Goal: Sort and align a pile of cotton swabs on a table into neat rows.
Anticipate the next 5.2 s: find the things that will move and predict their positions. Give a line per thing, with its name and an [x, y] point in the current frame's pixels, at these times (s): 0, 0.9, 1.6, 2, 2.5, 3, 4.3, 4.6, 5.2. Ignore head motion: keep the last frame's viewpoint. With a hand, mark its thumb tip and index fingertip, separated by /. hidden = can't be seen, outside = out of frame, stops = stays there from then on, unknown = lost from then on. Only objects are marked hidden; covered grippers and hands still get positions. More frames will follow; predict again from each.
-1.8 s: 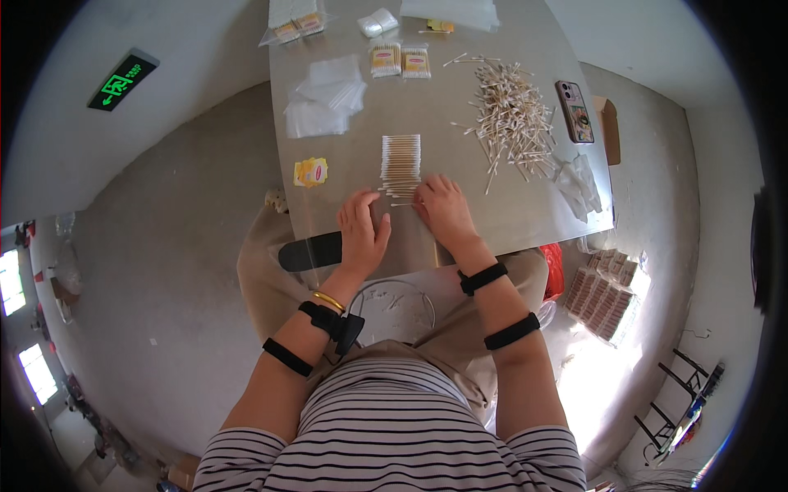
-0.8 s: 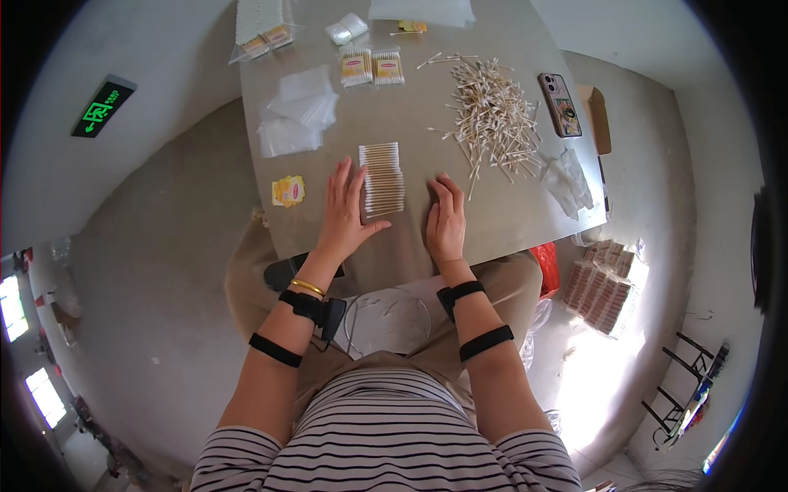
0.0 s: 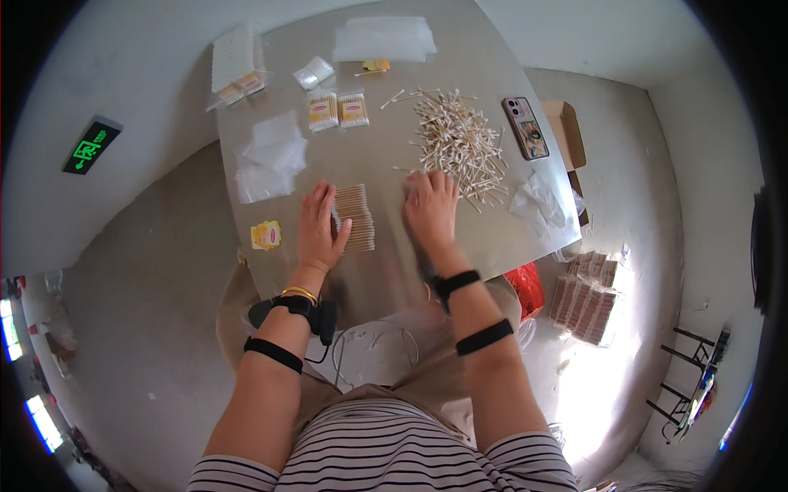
small bunch of cotton swabs: hidden hidden hidden hidden hidden hidden [427, 224] [385, 259] [371, 270]
left hand: [349, 219]/[333, 186] [362, 224]/[342, 186] [366, 224]/[342, 185] [368, 224]/[343, 186] [367, 224]/[344, 187] [366, 225]/[345, 188] [355, 221]/[338, 189] [353, 255]/[348, 225] [364, 284]/[358, 255]
right hand: [414, 194]/[412, 182] [398, 183]/[402, 175] [377, 186]/[374, 180] [377, 185]/[376, 182] [376, 184]/[375, 179] [365, 186]/[366, 180] [426, 231]/[430, 231] [392, 264]/[396, 257] [388, 289]/[395, 281]

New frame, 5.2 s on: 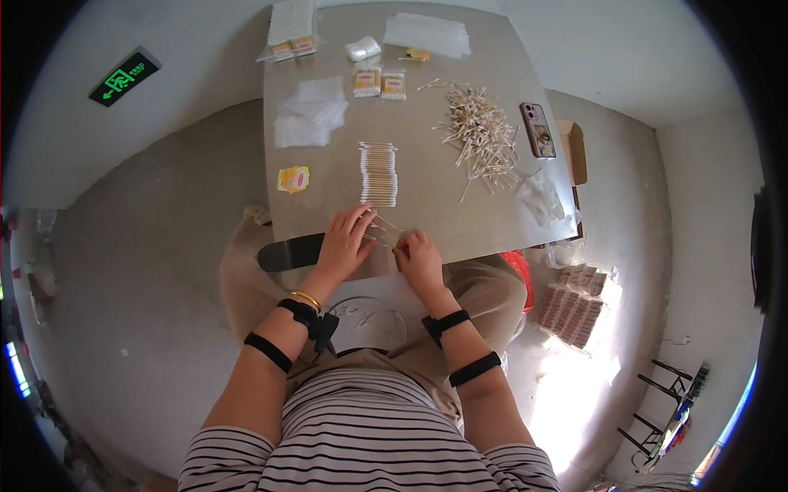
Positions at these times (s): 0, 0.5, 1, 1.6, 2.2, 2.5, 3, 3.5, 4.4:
left hand: [373, 244]/[374, 213] [373, 244]/[361, 213] [378, 237]/[363, 206] [381, 228]/[365, 193] [384, 213]/[360, 177] [375, 248]/[368, 201] [378, 216]/[361, 175] [369, 165]/[358, 139] [375, 166]/[366, 144]
right hand: [395, 254]/[403, 247] [400, 219]/[403, 218] [400, 232]/[402, 228] [400, 214]/[400, 212] [383, 208]/[386, 178] [430, 217]/[434, 198] [391, 237]/[394, 233] [442, 167]/[445, 158] [412, 129]/[413, 128]

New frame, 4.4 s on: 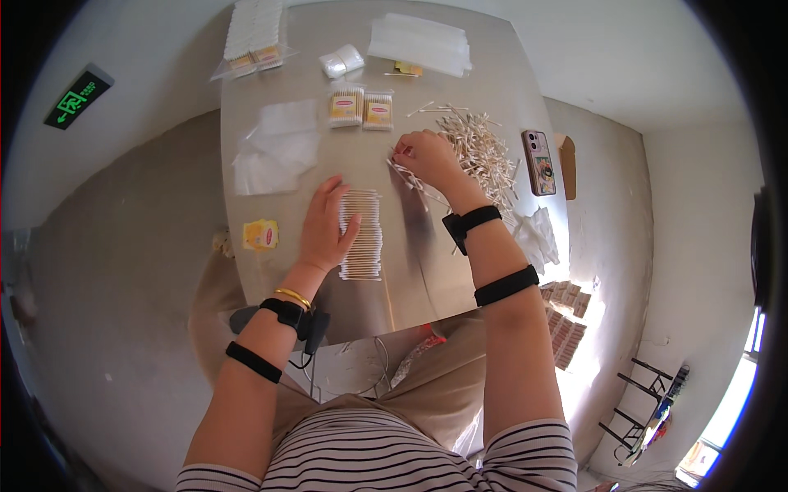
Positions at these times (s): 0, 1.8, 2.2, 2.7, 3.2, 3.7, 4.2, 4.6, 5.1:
single cotton swab: hidden hidden [458, 239] [445, 204] [439, 210] [407, 219] [454, 239] [463, 244] [470, 256]
right hand: [399, 161]/[400, 160] [536, 349]/[537, 350] [466, 238]/[470, 233] [466, 207]/[468, 201] [444, 214]/[445, 211] [423, 226]/[425, 223] [446, 237]/[450, 236] [467, 247]/[462, 247] [470, 269]/[464, 272]

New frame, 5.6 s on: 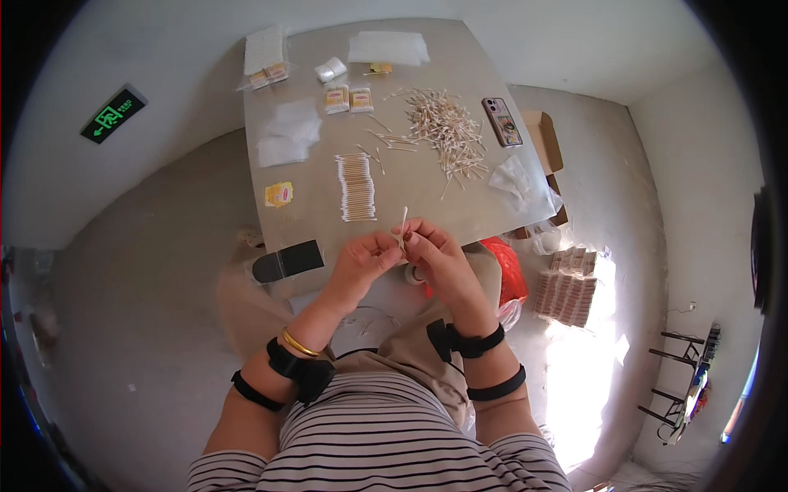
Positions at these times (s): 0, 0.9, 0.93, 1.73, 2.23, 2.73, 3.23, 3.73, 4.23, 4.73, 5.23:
single cotton swab: [403, 229] [412, 303] [411, 305] [411, 298] [408, 278] [406, 207] [398, 217] [405, 232] [370, 282] [380, 334] [382, 346]
left hand: [397, 253]/[401, 255] [382, 334]/[379, 330] [382, 335]/[380, 332] [379, 335]/[377, 324] [386, 294]/[383, 290] [362, 292]/[361, 286] [369, 237]/[366, 227] [373, 282]/[369, 275] [374, 277]/[404, 245] [394, 336]/[416, 319] [398, 358]/[420, 338]
right hand: [407, 237]/[398, 239] [423, 289]/[410, 290] [422, 291]/[410, 293] [415, 291]/[392, 295] [417, 269]/[397, 274] [416, 203]/[399, 203] [416, 213]/[397, 212] [426, 226]/[406, 226] [394, 286]/[398, 275] [395, 351]/[399, 307] [392, 369]/[399, 340]

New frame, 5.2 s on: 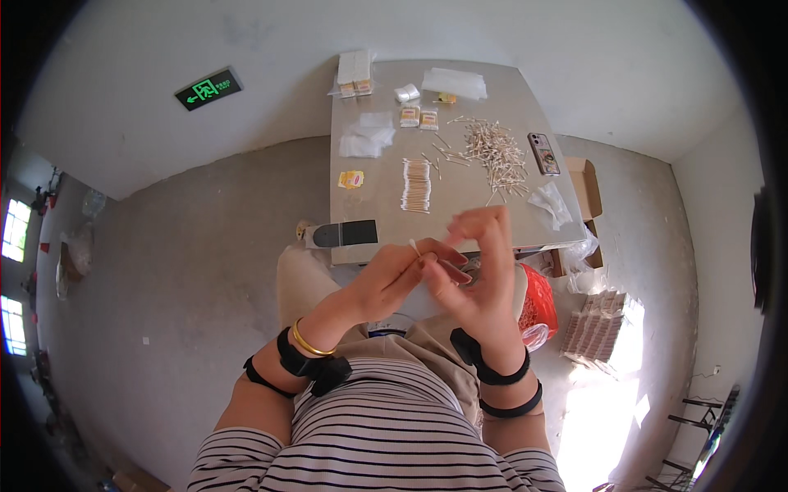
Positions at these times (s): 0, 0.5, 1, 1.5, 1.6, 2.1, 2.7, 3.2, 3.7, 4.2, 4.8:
crumpled white tissue: [550, 204] [550, 204] [550, 204] [547, 203] [548, 208] [467, 180] [528, 220] [544, 215] stops
single cotton swab: [421, 256] [416, 246] [397, 231] [388, 225] [389, 226] [396, 223] [385, 212] [425, 200] [416, 165] hidden hidden
left hand: [432, 259]/[452, 264] [428, 249]/[450, 251] [399, 220]/[416, 222] [393, 218]/[408, 223] [393, 218]/[408, 224] [400, 215]/[415, 222] [388, 203]/[403, 207] [421, 189]/[435, 187] [425, 183]/[423, 169] [412, 172]/[411, 168] [408, 173]/[405, 158]
right hand: [427, 263]/[437, 222] [424, 244]/[430, 202] [425, 240]/[421, 234] [541, 216]/[552, 206] [549, 223]/[558, 215] [468, 188]/[466, 188] [529, 227]/[532, 223] [425, 207]/[426, 202] [460, 191]/[463, 191] [440, 181]/[445, 176] [439, 175]/[438, 168]

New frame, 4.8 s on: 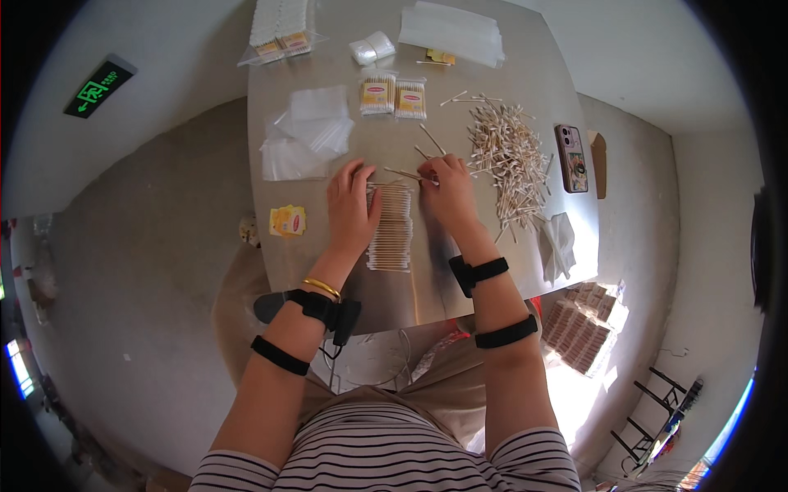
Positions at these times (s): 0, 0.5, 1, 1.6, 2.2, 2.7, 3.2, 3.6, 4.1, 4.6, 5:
few cotton swabs: [408, 175] [387, 168] [384, 168] [404, 172] hidden hidden hidden hidden hidden hidden hidden
small bunch of cotton swabs: hidden hidden hidden [447, 165] [398, 159] [399, 159] [395, 158] [396, 159] [396, 164] [403, 162] [403, 162]
left hand: [377, 189]/[372, 167] [360, 181]/[362, 165] [364, 184]/[369, 161] [400, 199]/[395, 161] [402, 202]/[394, 162] [399, 197]/[383, 158] stops
right hand: [424, 182]/[423, 173] [405, 172]/[401, 166] [397, 177]/[395, 176] [459, 176]/[460, 163] [406, 163]/[405, 157] [426, 165]/[424, 157] [422, 163]/[419, 156] [420, 158]/[421, 156] [407, 156]/[407, 156] [426, 131]/[430, 127] [474, 103]/[467, 94]

